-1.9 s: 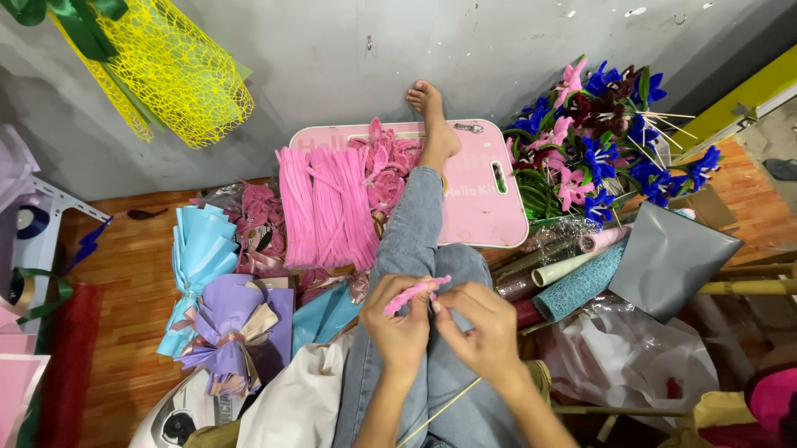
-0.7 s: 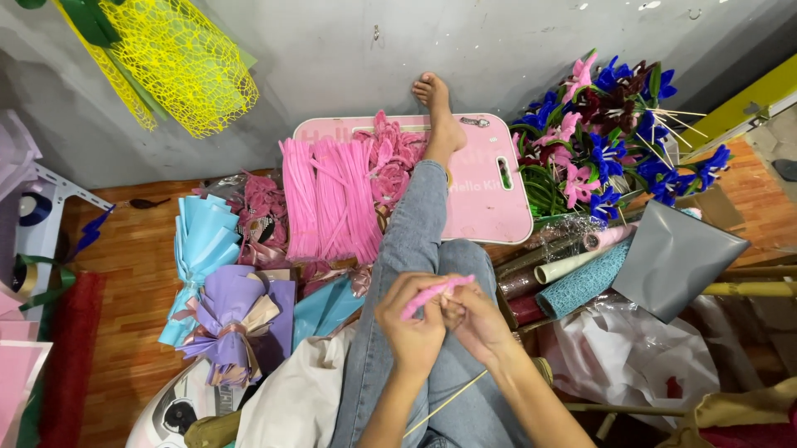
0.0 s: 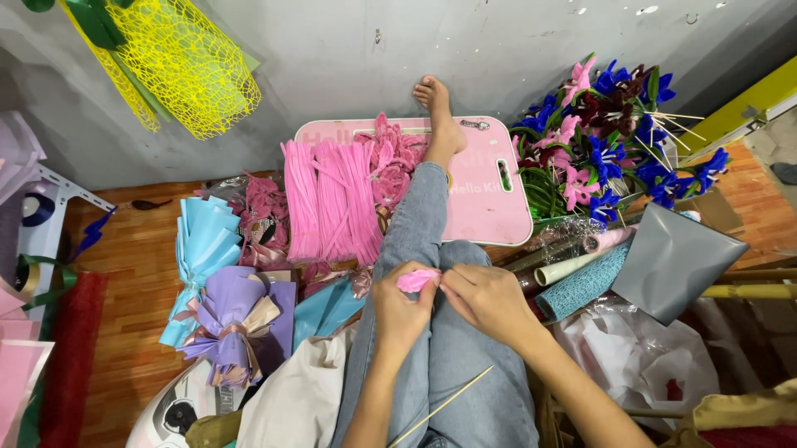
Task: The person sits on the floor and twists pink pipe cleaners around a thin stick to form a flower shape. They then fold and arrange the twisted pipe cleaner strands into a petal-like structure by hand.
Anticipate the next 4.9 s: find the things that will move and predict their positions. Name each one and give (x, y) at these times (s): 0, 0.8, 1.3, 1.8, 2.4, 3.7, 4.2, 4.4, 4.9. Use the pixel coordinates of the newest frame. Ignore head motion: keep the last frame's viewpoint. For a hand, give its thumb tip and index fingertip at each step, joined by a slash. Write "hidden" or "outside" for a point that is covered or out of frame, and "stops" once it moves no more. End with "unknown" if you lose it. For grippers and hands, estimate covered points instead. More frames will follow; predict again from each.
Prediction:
pink pipe cleaner petal: (417, 280) (414, 282) (420, 285) (410, 278) (417, 274) (458, 262) (455, 261) (451, 268) (442, 266)
left hand: (435, 278)/(438, 279) (447, 279)/(446, 282) (449, 283)/(442, 284) (435, 268)/(433, 284) (438, 276)/(437, 251) (442, 286)/(441, 289) (442, 288)/(441, 293) (441, 283)/(438, 294) (431, 278)/(427, 288)
right hand: (444, 284)/(452, 290) (449, 285)/(454, 287) (469, 262)/(458, 267) (440, 280)/(439, 278) (422, 307)/(425, 304) (443, 256)/(425, 250) (435, 265)/(436, 248) (430, 270)/(432, 262) (426, 265)/(429, 259)

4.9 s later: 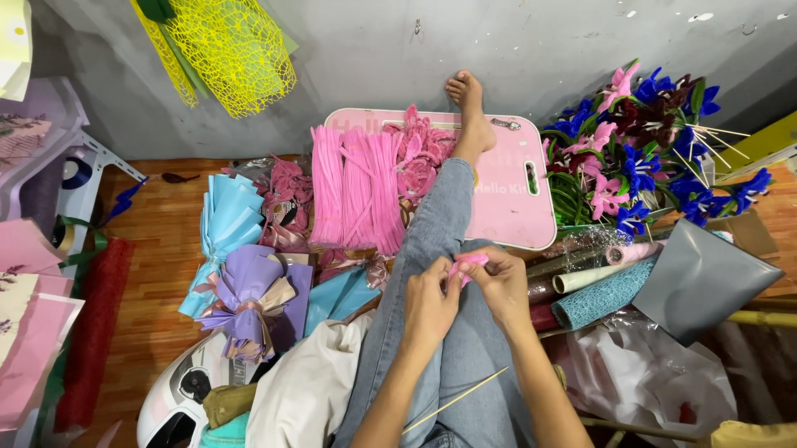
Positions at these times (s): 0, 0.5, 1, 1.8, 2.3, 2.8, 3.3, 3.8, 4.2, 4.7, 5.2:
pink pipe cleaner petal: (470, 261) (465, 260) (466, 264) (471, 259) (474, 264) (465, 275) (459, 292) (452, 290) (455, 262) (450, 283) (455, 286)
left hand: (457, 272)/(453, 282) (455, 267)/(453, 281) (459, 270)/(458, 281) (465, 276)/(457, 273) (470, 278)/(461, 267) (467, 276)/(474, 264) (457, 274)/(469, 284) (456, 275)/(467, 272) (453, 256)/(454, 263) (456, 271)/(446, 286) (460, 272)/(448, 284)
right hand: (454, 259)/(457, 253) (448, 258)/(461, 238) (467, 248)/(471, 259) (460, 254)/(466, 252) (462, 269)/(463, 260) (456, 276)/(452, 271) (453, 285)/(450, 283) (457, 282)/(449, 292) (466, 269)/(456, 239) (451, 285)/(461, 285) (445, 290)/(460, 291)

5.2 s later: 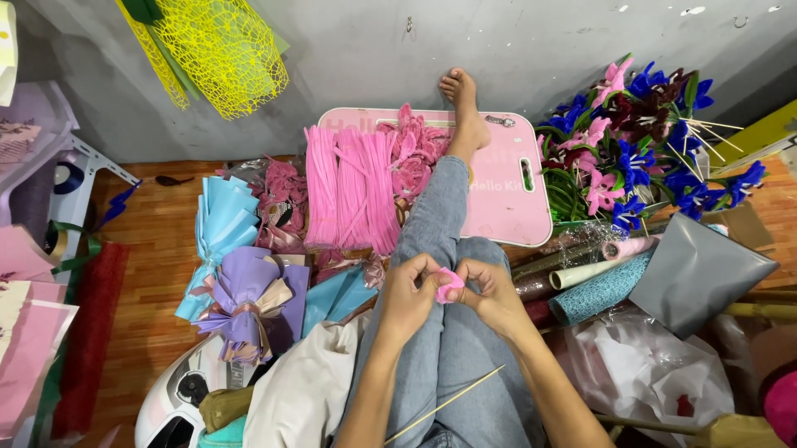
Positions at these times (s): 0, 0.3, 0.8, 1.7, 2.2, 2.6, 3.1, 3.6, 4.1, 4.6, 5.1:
pink pipe cleaner petal: (448, 285) (466, 262) (477, 284) (469, 285) (465, 279) (467, 270) (440, 249) (428, 255) (437, 262) (433, 257) (434, 255)
left hand: (454, 272)/(442, 283) (463, 275)/(447, 257) (470, 285)/(465, 292) (465, 285)/(454, 295) (460, 284)/(448, 285) (463, 279)/(459, 279) (450, 261)/(443, 264) (415, 248)/(407, 253) (416, 256)/(412, 260) (408, 243)/(415, 255) (415, 242)/(422, 253)
right hand: (439, 290)/(454, 290) (450, 267)/(450, 268) (486, 254)/(483, 275) (467, 269)/(470, 279) (470, 257)/(457, 268) (475, 234)/(466, 263) (477, 254)/(450, 257) (461, 273)/(460, 263) (471, 255)/(472, 249) (460, 247)/(460, 241) (460, 246)/(460, 241)

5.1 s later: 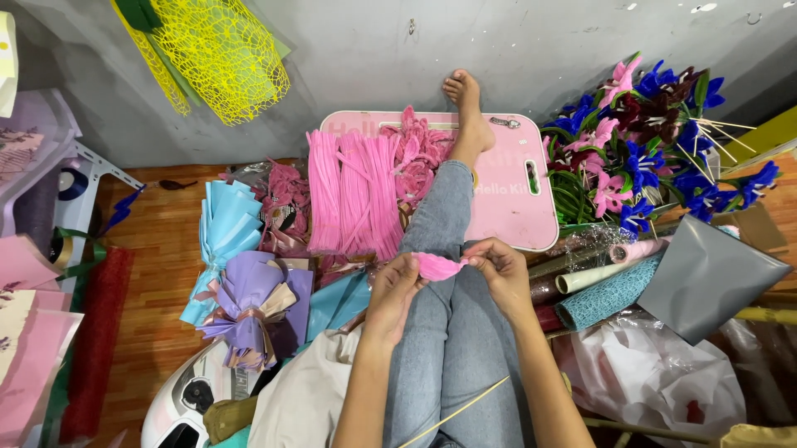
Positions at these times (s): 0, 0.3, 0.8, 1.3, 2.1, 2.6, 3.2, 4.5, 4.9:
pink pipe cleaner petal: (437, 266) (434, 284) (411, 266) (410, 270) (431, 269) (419, 225) hidden hidden hidden
left hand: (417, 254)/(425, 266) (415, 264)/(423, 272) (415, 259)/(412, 227) (421, 260)/(424, 235) (392, 261)/(420, 242) (380, 252)/(381, 238) (371, 207)/(368, 201) (387, 193)/(379, 201) (379, 190)/(377, 202)
right hand: (464, 256)/(463, 251) (460, 262)/(459, 258) (453, 279)/(449, 282) (449, 289)/(441, 297) (468, 277)/(465, 273) (443, 244)/(445, 241) (444, 193)/(440, 185) (447, 197)/(438, 194) (446, 197)/(438, 195)

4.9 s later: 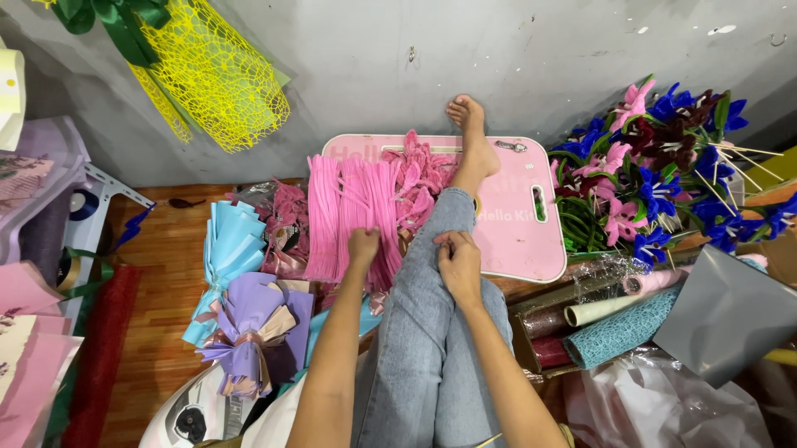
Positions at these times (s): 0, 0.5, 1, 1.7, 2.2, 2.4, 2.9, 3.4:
small bunch of pink pipe cleaners: hidden hidden (359, 218) (418, 289) (428, 366) (402, 331) (450, 264) (378, 322)
left hand: (379, 228)/(377, 239) (382, 232)/(378, 239) (365, 244)/(371, 235) (412, 318)/(415, 317) (394, 391)/(396, 402) (393, 362)/(409, 378) (466, 295)/(495, 301) (388, 329)/(413, 342)
right hand: (445, 245)/(436, 243) (444, 245)/(435, 244) (440, 249)/(431, 246) (443, 256)/(440, 252) (485, 280)/(478, 271) (536, 275)/(521, 272) (485, 360)/(462, 372) (517, 417)/(483, 356)

